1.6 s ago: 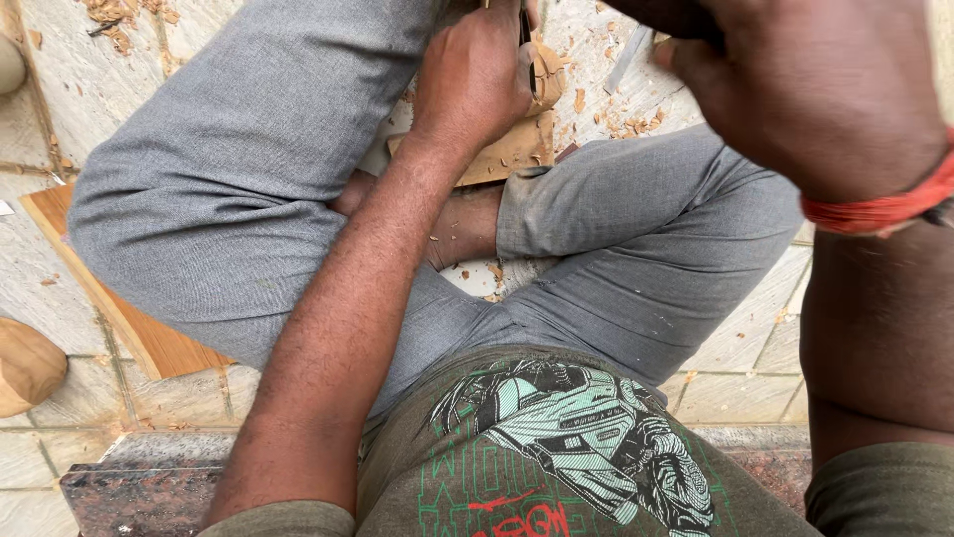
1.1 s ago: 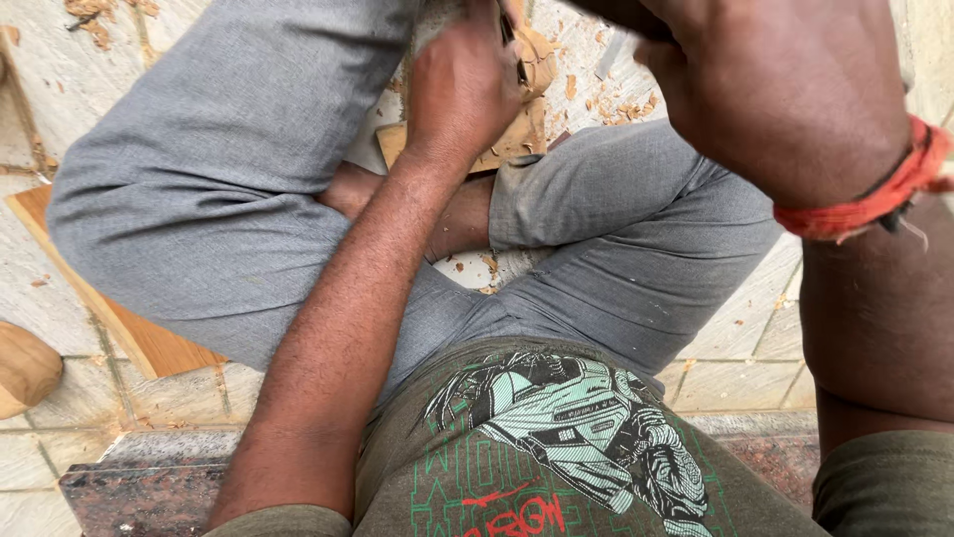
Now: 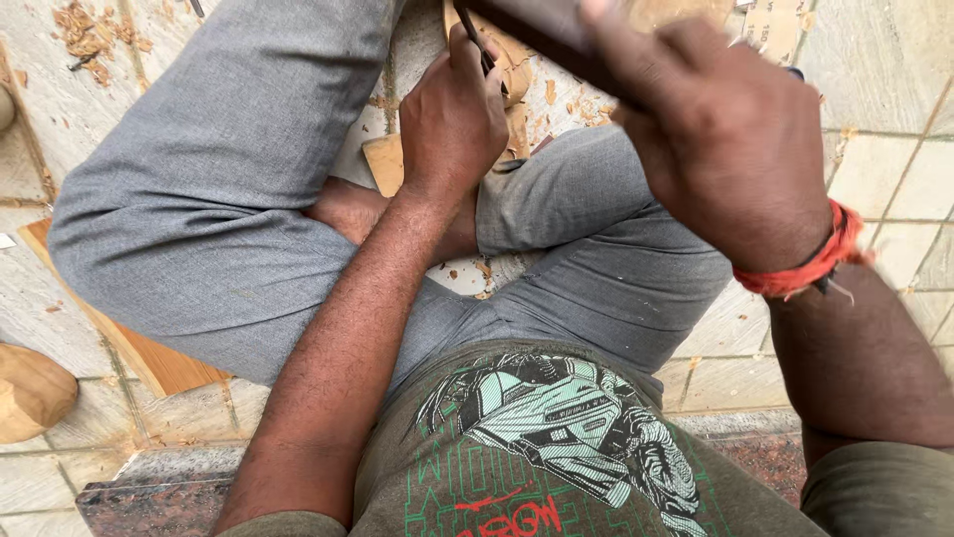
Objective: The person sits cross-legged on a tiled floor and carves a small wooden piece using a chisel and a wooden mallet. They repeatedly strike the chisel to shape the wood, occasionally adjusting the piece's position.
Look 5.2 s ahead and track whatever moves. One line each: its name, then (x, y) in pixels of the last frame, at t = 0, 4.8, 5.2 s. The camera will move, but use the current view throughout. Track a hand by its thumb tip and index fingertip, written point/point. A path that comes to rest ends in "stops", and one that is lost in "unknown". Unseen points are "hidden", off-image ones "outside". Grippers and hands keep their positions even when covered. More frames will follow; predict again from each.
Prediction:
dark wooden mallet: (544, 30) (642, 21) (704, 46)
thin metal chisel: (477, 42) (527, 21) (544, 15)
left hand: (485, 83)/(462, 28) (504, 46)/(508, 3) (530, 43)/(529, 12)
right hand: (626, 115)/(599, 12) (659, 70)/(682, 20) (673, 103)/(723, 1)

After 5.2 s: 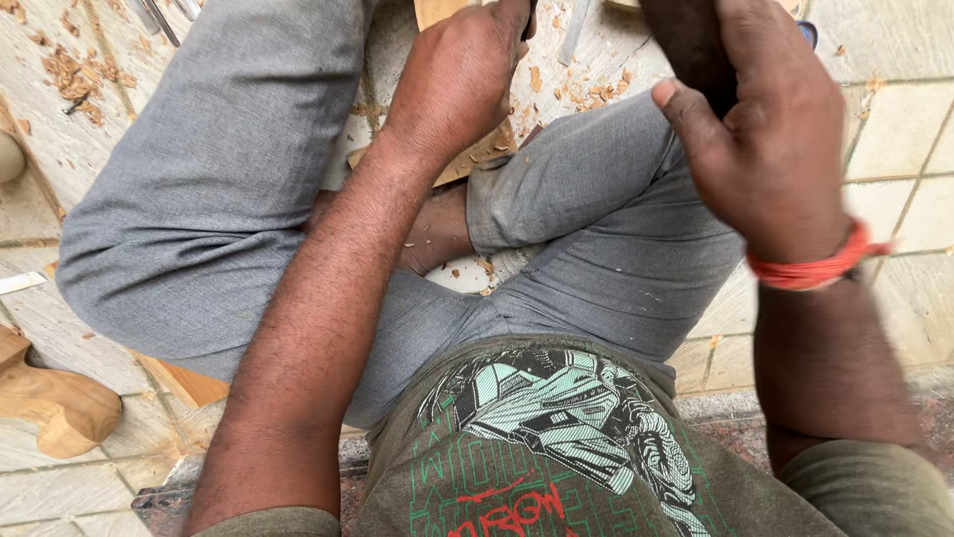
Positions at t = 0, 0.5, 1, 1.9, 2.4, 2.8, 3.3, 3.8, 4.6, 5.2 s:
dark wooden mallet: (689, 42) (652, 15) (889, 182) (803, 213) (777, 202) (777, 192) (798, 200) (782, 230) (782, 230) (787, 220)
thin metal chisel: (529, 21) (551, 17) (423, 95) (420, 47) outside outside outside (389, 3) (414, 72) outside
carved wooden paw leg: (440, 12) (440, 12) (440, 12) (440, 12) (440, 12) outside outside outside (399, 60) (419, 68)
small flat wooden block: (474, 157) (474, 157) (474, 157) (474, 157) (474, 157) (474, 157) (474, 157) (446, 148) (601, 81) (601, 81)
left hand: (519, 51)/(513, 20) (511, 60)/(518, 45) (447, 116)/(437, 96) (434, 93)/(413, 97) outside outside outside (422, 41)/outside (449, 97)/(370, 70) outside
right hand: (663, 104)/outside (673, 141)/(722, 11) (825, 197)/(849, 195) (752, 225)/(805, 238) (735, 213)/(775, 223) (731, 214)/(764, 223) (764, 207)/(811, 215) (486, 111)/(472, 87) (628, 67)/outside (775, 185)/(834, 180)

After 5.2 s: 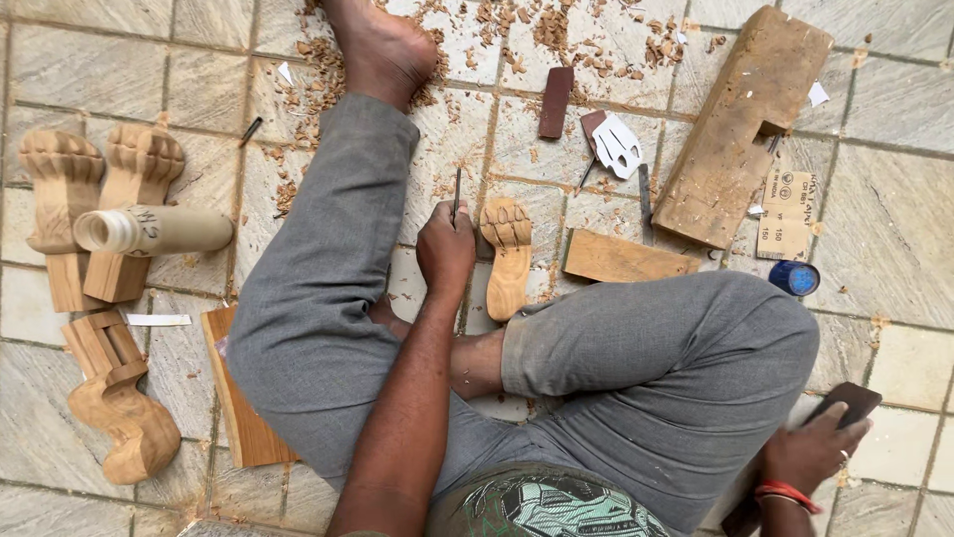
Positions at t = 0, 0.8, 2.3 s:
dark wooden mallet: (820, 436) (827, 419) outside
thin metal chisel: (456, 201) (491, 220) (526, 218)
carved wooden paw leg: (507, 257) (511, 231) (501, 303)
left hand: (464, 209)/(462, 208) (579, 236)/(574, 224) (538, 224)/(534, 208)
right hand: (800, 399)/(858, 404) (799, 411)/(866, 413) (919, 441)/(913, 452)

